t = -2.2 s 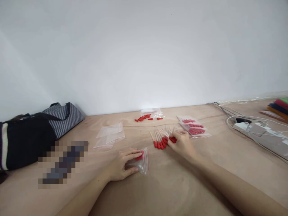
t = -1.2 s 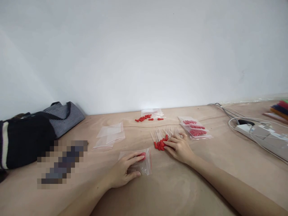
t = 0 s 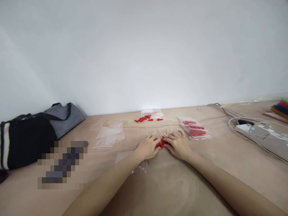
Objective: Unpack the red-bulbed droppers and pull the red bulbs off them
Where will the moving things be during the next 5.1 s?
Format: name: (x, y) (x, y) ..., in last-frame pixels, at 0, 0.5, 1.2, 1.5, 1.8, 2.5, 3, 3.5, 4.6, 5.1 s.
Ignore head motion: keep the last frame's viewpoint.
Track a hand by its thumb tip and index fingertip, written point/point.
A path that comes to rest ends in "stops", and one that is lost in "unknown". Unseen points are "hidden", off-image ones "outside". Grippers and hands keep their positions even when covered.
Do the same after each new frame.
clear zip bag: (134, 164) (134, 164) (147, 167) (145, 168) (145, 169) (145, 173) (149, 169) stops
red-bulbed dropper: hidden (146, 143) (133, 144) (127, 138) (127, 137) (143, 146) (143, 142) (143, 142) hidden hidden
small bunch of red-bulbed droppers: hidden hidden (153, 164) (153, 162) (153, 164) (154, 166) (159, 165) (174, 152) (161, 143) (161, 141)
left hand: (161, 148)/(163, 143) (145, 150)/(148, 138) (150, 181)/(154, 159) (133, 147)/(134, 141) (128, 143)/(128, 139) (143, 143)/(143, 139) (145, 176)/(144, 149) (145, 173)/(145, 154) (146, 169)/(147, 146) (143, 165)/(139, 156)
right hand: (165, 143)/(163, 142) (168, 146)/(166, 144) (155, 167)/(154, 163) (155, 168)/(158, 163) (157, 167)/(158, 163) (156, 171)/(159, 165) (161, 170)/(159, 166) (175, 154)/(172, 151) (164, 146)/(163, 143) (173, 152)/(170, 155)

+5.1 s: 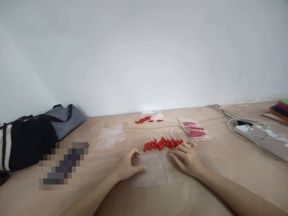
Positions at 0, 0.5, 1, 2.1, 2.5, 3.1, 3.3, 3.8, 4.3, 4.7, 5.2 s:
clear zip bag: (152, 170) (137, 186) (112, 141) (112, 145) stops
clear zip bag: (189, 124) (189, 124) (189, 124) (185, 123) (149, 170) (148, 172) (147, 176) (146, 177) (146, 177) (146, 179) (147, 174)
left hand: (144, 165)/(140, 157) (125, 178)/(127, 166) (104, 136)/(102, 131) (140, 161)/(145, 158) (125, 150)/(131, 141) (161, 180)/(162, 159) (157, 164)/(165, 160) (158, 161)/(158, 168) (156, 162)/(158, 169) (156, 163)/(156, 170) (150, 190)/(152, 159)
right hand: (173, 153)/(171, 155) (175, 154)/(172, 157) (173, 153)/(171, 156) (187, 118)/(186, 119) (168, 157)/(165, 159) (166, 170)/(164, 167) (165, 170)/(165, 172) (164, 167)/(164, 170) (162, 169)/(165, 171) (161, 172)/(164, 174) (163, 170)/(162, 173)

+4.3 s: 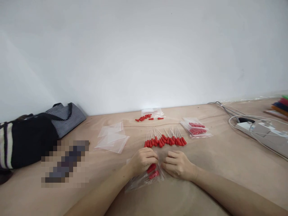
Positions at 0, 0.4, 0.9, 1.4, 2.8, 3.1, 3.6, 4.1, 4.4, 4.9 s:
clear zip bag: (146, 175) (146, 176) (147, 171) (148, 171) (143, 169) (141, 171) stops
pair of red-bulbed droppers: hidden hidden (153, 175) (153, 171) (177, 160) (181, 148) (150, 150) (139, 144) (142, 143) (139, 144)
left hand: (156, 159)/(158, 166) (156, 160)/(156, 168) (150, 187)/(152, 157) (147, 181)/(151, 159) (143, 182)/(147, 159) (142, 159)/(145, 154) (150, 138)/(149, 139) (147, 139)/(141, 134) (147, 137)/(143, 134) (139, 138)/(138, 139)
right hand: (162, 166)/(165, 168) (161, 169)/(164, 171) (163, 167)/(162, 170) (156, 179)/(157, 169) (180, 162)/(180, 163) (183, 150)/(186, 153) (163, 152)/(164, 155) (178, 138)/(178, 137) (178, 136)/(179, 134) (177, 136)/(177, 135)

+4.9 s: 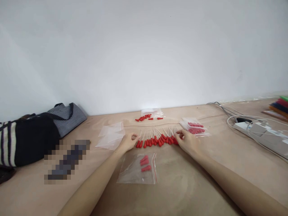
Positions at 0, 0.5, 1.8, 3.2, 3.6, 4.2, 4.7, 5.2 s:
clear zip bag: (138, 169) (143, 169) (147, 168) (141, 163) stops
red-bulbed dropper: (144, 158) (147, 159) (167, 159) (141, 150) (133, 143) (139, 144) hidden hidden
red-bulbed dropper: (144, 163) (146, 163) (169, 161) (155, 155) (155, 155) (155, 155) (138, 140) (133, 142)
red-bulbed dropper: (145, 169) (147, 170) (169, 163) (161, 167) (157, 168) (157, 168) (157, 168) (156, 170)
left hand: (139, 137)/(138, 138) (145, 175)/(147, 162) (149, 179)/(152, 159) (144, 152)/(141, 155) (138, 137)/(136, 141) (142, 139)/(141, 142) (143, 145)/(142, 144) (136, 140)/(134, 144)
right hand: (176, 135)/(177, 135) (156, 172)/(153, 169) (171, 166)/(167, 161) (160, 175)/(157, 167) (162, 155)/(157, 154) (161, 152)/(160, 154) (157, 164)/(156, 160) (154, 179)/(155, 177)

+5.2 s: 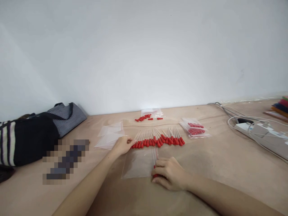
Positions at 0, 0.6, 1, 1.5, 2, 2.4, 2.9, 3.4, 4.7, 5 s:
clear zip bag: (139, 165) (139, 165) (139, 165) (139, 165) (139, 165) (143, 163) (141, 164) (112, 141) (110, 143) (110, 143)
clear zip bag: (194, 125) (194, 125) (194, 125) (194, 125) (194, 125) (194, 125) (194, 125) (191, 125) (188, 125) (181, 120)
red-bulbed dropper: (155, 172) (152, 170) (127, 140) (129, 144) (129, 144) (130, 145) (130, 145) (130, 145) hidden hidden
left hand: (135, 141)/(134, 144) (155, 160)/(152, 165) (131, 140)/(129, 141) (138, 140)/(134, 143) (132, 140)/(130, 142) (145, 170)/(146, 161) (140, 164)/(146, 167) (116, 153)/(119, 142) (134, 161)/(139, 160) (132, 159)/(138, 154)
right hand: (153, 181)/(154, 178) (153, 186)/(149, 180) (154, 182)/(151, 177) (155, 179)/(152, 176) (155, 178)/(153, 174) (163, 172)/(156, 172) (166, 163)/(160, 159) (191, 128)/(190, 126) (196, 123)/(193, 125) (192, 117)/(191, 119)

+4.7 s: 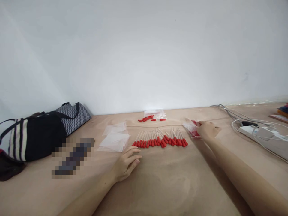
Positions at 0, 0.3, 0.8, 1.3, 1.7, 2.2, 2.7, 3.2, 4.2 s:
clear zip bag: (191, 126) (185, 121) (150, 178) (149, 183) (149, 183) (148, 183) stops
left hand: (138, 160)/(143, 159) (136, 158)/(142, 153) (144, 153)/(147, 152) (160, 165)/(162, 162) (158, 159)/(159, 166) (161, 165)/(159, 168) (160, 162)/(160, 168) (163, 164)/(161, 171) (161, 168)/(160, 173)
right hand: (199, 125)/(197, 126) (196, 118)/(195, 120) (157, 154)/(161, 163) (164, 162)/(163, 162) (167, 169)/(165, 172) (167, 167)/(166, 171) (167, 168)/(163, 170) (166, 172)/(164, 174) (166, 176)/(170, 180)

